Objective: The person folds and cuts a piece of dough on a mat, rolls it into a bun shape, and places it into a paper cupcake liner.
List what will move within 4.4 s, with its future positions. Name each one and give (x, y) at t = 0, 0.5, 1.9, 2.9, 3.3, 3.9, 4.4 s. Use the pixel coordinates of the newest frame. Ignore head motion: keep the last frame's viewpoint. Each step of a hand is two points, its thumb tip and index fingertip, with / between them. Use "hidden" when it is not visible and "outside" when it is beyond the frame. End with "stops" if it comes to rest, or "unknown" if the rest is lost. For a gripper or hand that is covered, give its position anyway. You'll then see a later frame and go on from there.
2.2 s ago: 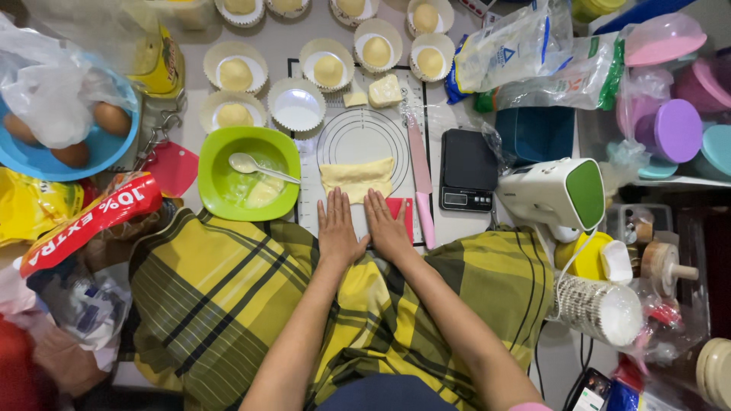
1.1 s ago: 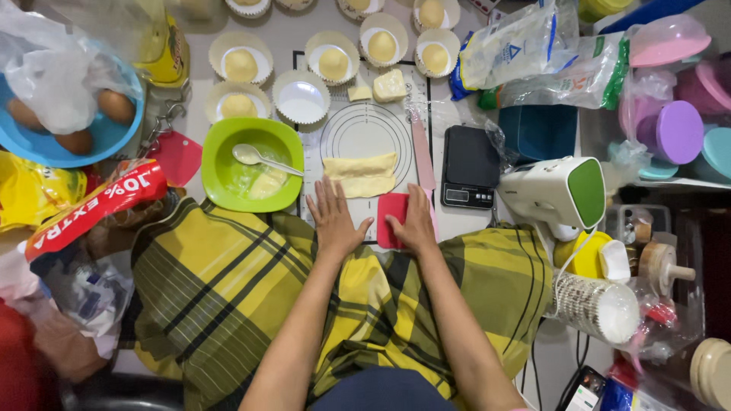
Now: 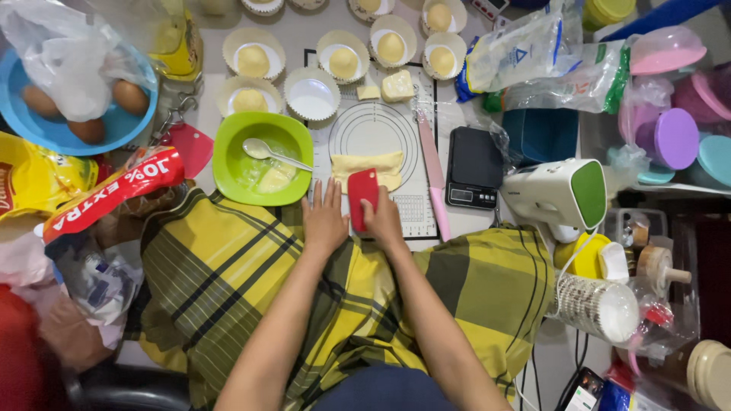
red plastic dough scraper: (363, 196) (346, 182) (364, 207) (375, 194) (370, 187) (379, 183) (381, 209)
left hand: (349, 218)/(339, 186) (339, 210)/(336, 186) (332, 216)/(334, 187) (339, 217)/(345, 192) stops
right hand: (358, 201)/(369, 196) (344, 195)/(350, 191) (364, 217)/(370, 210) (374, 206)/(380, 201) (370, 204)/(376, 198) (379, 197)/(386, 193) (385, 236)/(389, 217)

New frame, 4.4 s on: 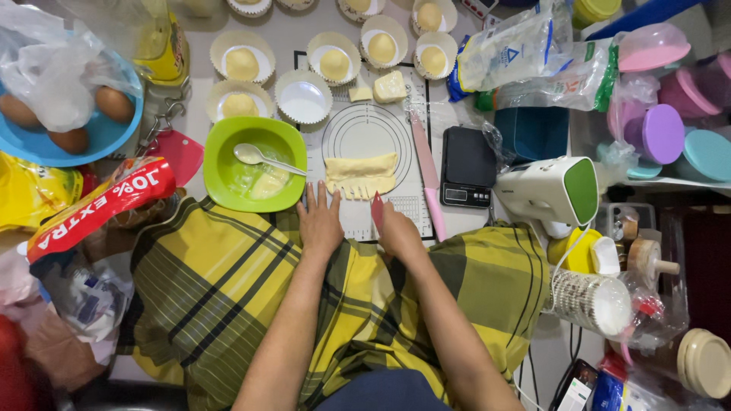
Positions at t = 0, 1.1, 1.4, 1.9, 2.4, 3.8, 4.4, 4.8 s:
red plastic dough scraper: (377, 212) (389, 186) (387, 193) (397, 183) (401, 210) (402, 225) stops
right hand: (382, 240)/(385, 220) (388, 201)/(395, 196) (391, 213)/(395, 204) (396, 200)/(403, 195) (404, 225)/(409, 218) (398, 186)/(395, 184) (387, 155)/(390, 152) (408, 157)/(398, 147)

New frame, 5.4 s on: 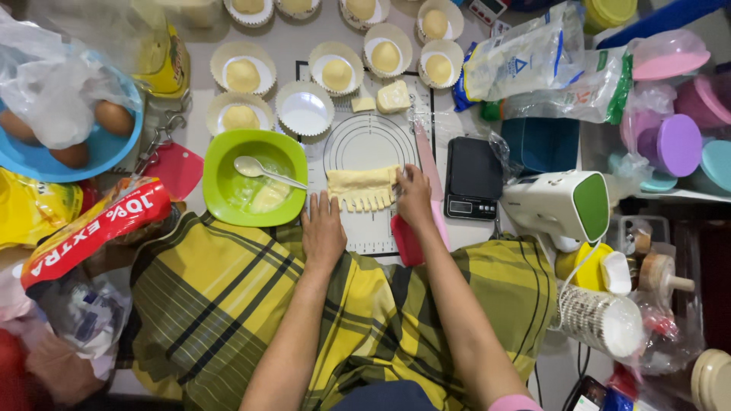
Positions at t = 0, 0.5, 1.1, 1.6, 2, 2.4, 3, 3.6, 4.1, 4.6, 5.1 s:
folded sheet of dough: (362, 187) (362, 187) (357, 188) (361, 187) (354, 188) (352, 187) (359, 185) (352, 186) (353, 185) (352, 185) (346, 186)
right hand: (405, 191)/(396, 174) (392, 195)/(395, 191) (380, 167)/(382, 159) (383, 204)/(385, 199) (376, 177)/(379, 173) (371, 165)/(374, 158) (375, 206)/(380, 203) (366, 168)/(367, 163) (379, 172)/(377, 175) (363, 185)/(367, 178) (355, 166)/(360, 164)

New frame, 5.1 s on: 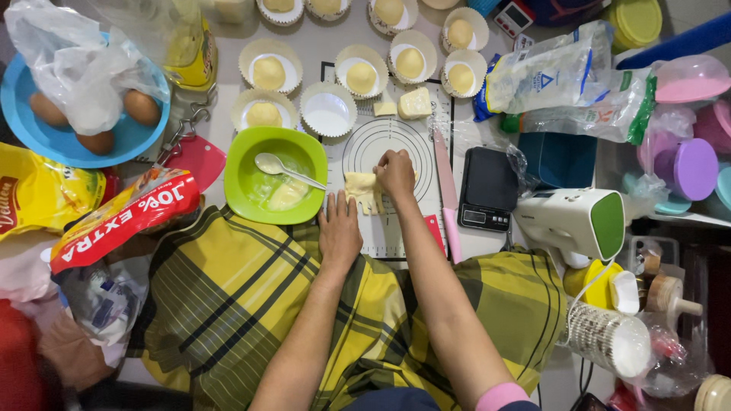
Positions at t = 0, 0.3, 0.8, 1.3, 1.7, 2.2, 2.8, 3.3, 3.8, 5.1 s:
folded sheet of dough: (365, 188) (371, 187) (369, 187) (365, 185) (378, 183) (370, 182) (379, 182) (391, 181) (380, 181) (392, 179)
left hand: (354, 224)/(351, 200) (354, 223)/(352, 200) (355, 225)/(352, 201) (354, 225)/(351, 200) (355, 226)/(351, 202) (355, 227)/(352, 201) (355, 231)/(352, 203) (355, 229)/(351, 202) (346, 217)/(342, 193) (343, 217)/(339, 191)
right hand: (375, 169)/(380, 167) (390, 182)/(386, 187) (374, 180)/(378, 177) (369, 168)/(373, 168) (372, 214)/(376, 210) (361, 164)/(361, 164) (366, 205)/(367, 203) (356, 170)/(356, 166) (360, 207)/(362, 195) (352, 188)/(353, 187)

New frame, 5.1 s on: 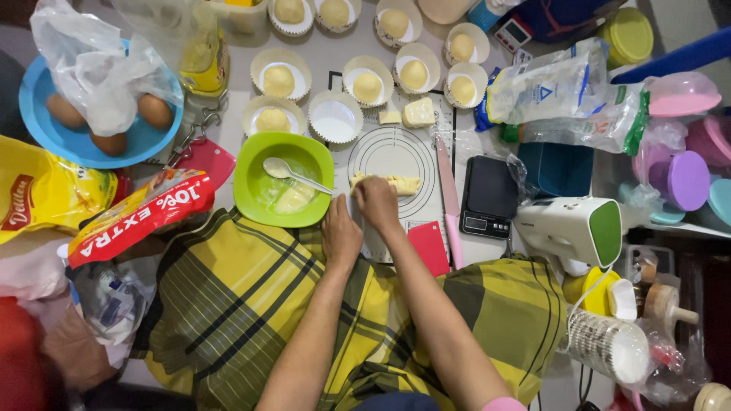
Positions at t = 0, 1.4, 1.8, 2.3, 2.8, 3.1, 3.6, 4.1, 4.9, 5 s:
folded sheet of dough: (395, 185) (375, 187) (383, 188) (393, 187) (391, 186) (387, 185) (392, 182) (396, 185) (390, 190) (393, 191)
white paper cupcake liner: (336, 118) (390, 134) (399, 144) (402, 156) (381, 158) (371, 153) (393, 211) (391, 241) stops
green plastic bowl: (283, 179) (263, 179) stops
left hand: (348, 220)/(344, 195) (349, 219)/(328, 194) (357, 196)/(355, 177) (366, 188)/(362, 183) (369, 183)/(370, 178) (376, 190)/(371, 182) (363, 192)/(362, 170) (380, 190)/(382, 181) (360, 199)/(367, 189) (364, 197)/(371, 185)
right hand: (356, 193)/(357, 192) (394, 166)/(401, 157) (417, 170)/(419, 155) (425, 155)/(424, 152) (410, 170)/(405, 163) (398, 144)/(398, 151) (410, 202)/(411, 197) (410, 187)/(411, 173) (406, 198)/(405, 188) (408, 198)/(408, 188)

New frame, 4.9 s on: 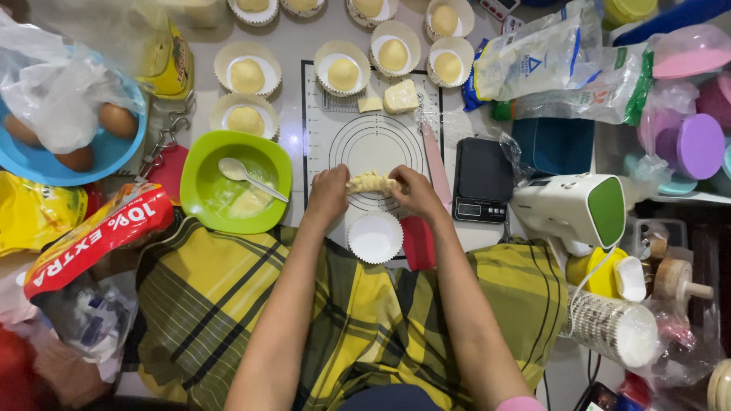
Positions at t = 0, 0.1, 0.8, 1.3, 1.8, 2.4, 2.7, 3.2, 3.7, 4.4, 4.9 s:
folded sheet of dough: (371, 183) (374, 185) (385, 246) (379, 252) (379, 250) (380, 245) (377, 242) (377, 239) (378, 239) (374, 231) (373, 230)
left hand: (341, 195)/(348, 185) (344, 193)/(350, 180) (363, 243)/(366, 235) (361, 243)/(366, 240) (362, 236)/(363, 238) (370, 227)/(369, 227) (363, 227)/(358, 221) (370, 223)/(366, 218) (371, 226)/(373, 222) (357, 221)/(357, 204) (360, 231)/(365, 218)
right hand: (390, 191)/(388, 180) (390, 190)/(390, 180) (409, 259)/(402, 245) (400, 265)/(391, 251) (390, 264)/(385, 246) (398, 241)/(390, 237) (396, 237)/(388, 225) (389, 226)/(383, 222) (380, 225)/(376, 216) (383, 225)/(384, 218) (386, 222)/(388, 221)

